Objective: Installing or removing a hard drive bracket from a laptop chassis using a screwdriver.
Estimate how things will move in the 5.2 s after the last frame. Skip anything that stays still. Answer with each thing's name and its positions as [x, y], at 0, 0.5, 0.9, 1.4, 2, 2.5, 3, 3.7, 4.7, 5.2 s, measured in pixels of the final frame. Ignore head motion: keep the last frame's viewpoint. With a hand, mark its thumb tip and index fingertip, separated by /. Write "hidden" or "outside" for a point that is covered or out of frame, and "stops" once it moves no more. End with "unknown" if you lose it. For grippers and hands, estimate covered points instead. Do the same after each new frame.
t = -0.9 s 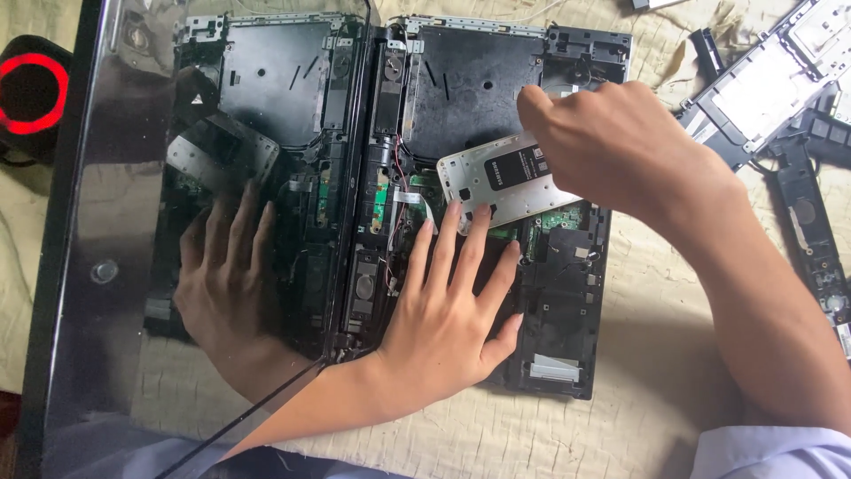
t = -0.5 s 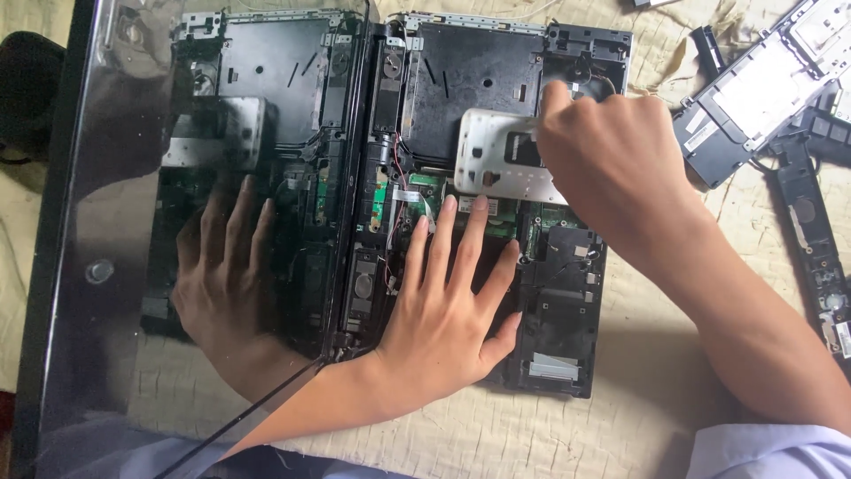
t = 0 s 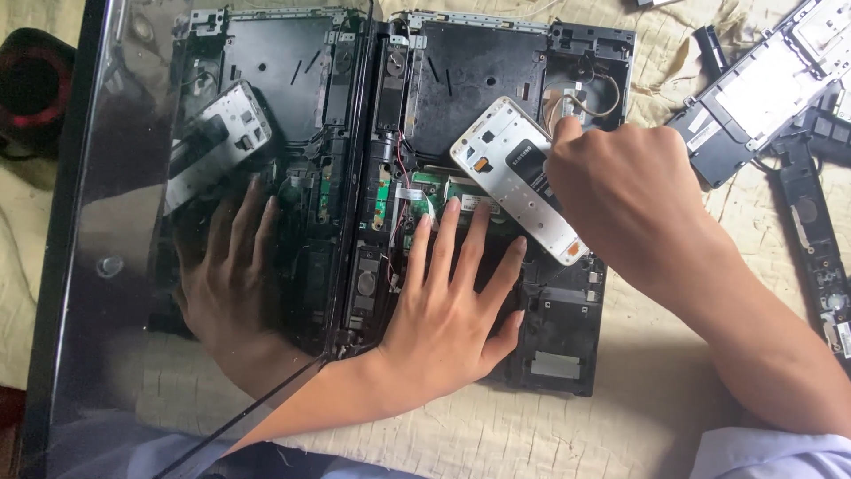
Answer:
small white screwdriver: hidden [595, 149] [522, 105] [408, 56] [622, 93] [656, 192] [644, 191] [624, 200] stops
left hand: [523, 312]/[524, 238] [525, 313]/[522, 236] [523, 315]/[524, 239] [516, 317]/[512, 249] [537, 331]/[537, 251] [549, 345]/[561, 260] stops
right hand: [595, 145]/[595, 186] [598, 154]/[603, 152] [520, 110]/[511, 113] [420, 57]/[402, 36] [560, 89]/[584, 130] [623, 187]/[621, 162] [609, 175]/[616, 166] [599, 199]/[591, 168] [603, 206]/[586, 175] [596, 202]/[595, 170]

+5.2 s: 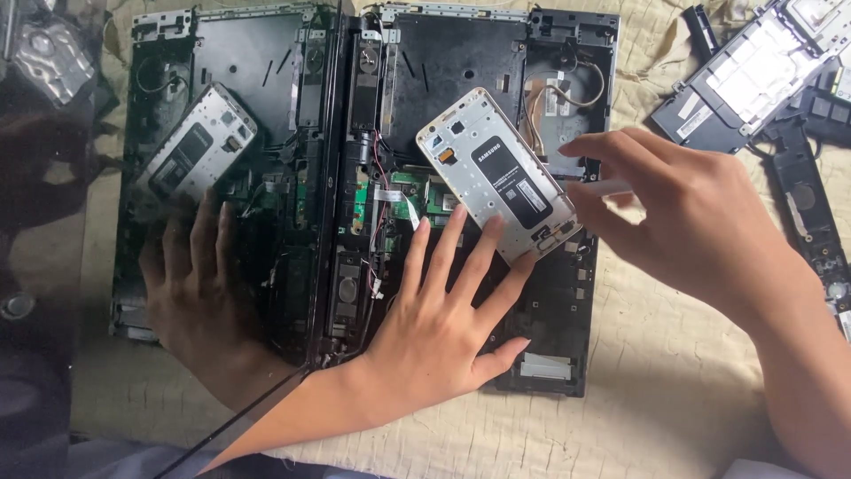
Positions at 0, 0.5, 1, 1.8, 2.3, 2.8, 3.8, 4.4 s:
small white screwdriver: [605, 188] [617, 185] [606, 184] [607, 192] [590, 211] [587, 178] [545, 199] [430, 118]
right hand: [575, 197]/[573, 163] [576, 188]/[572, 164] [582, 190]/[577, 151] [583, 210]/[570, 174] [583, 209]/[558, 190] [582, 195]/[592, 190] [565, 186]/[572, 189] [432, 125]/[452, 124]

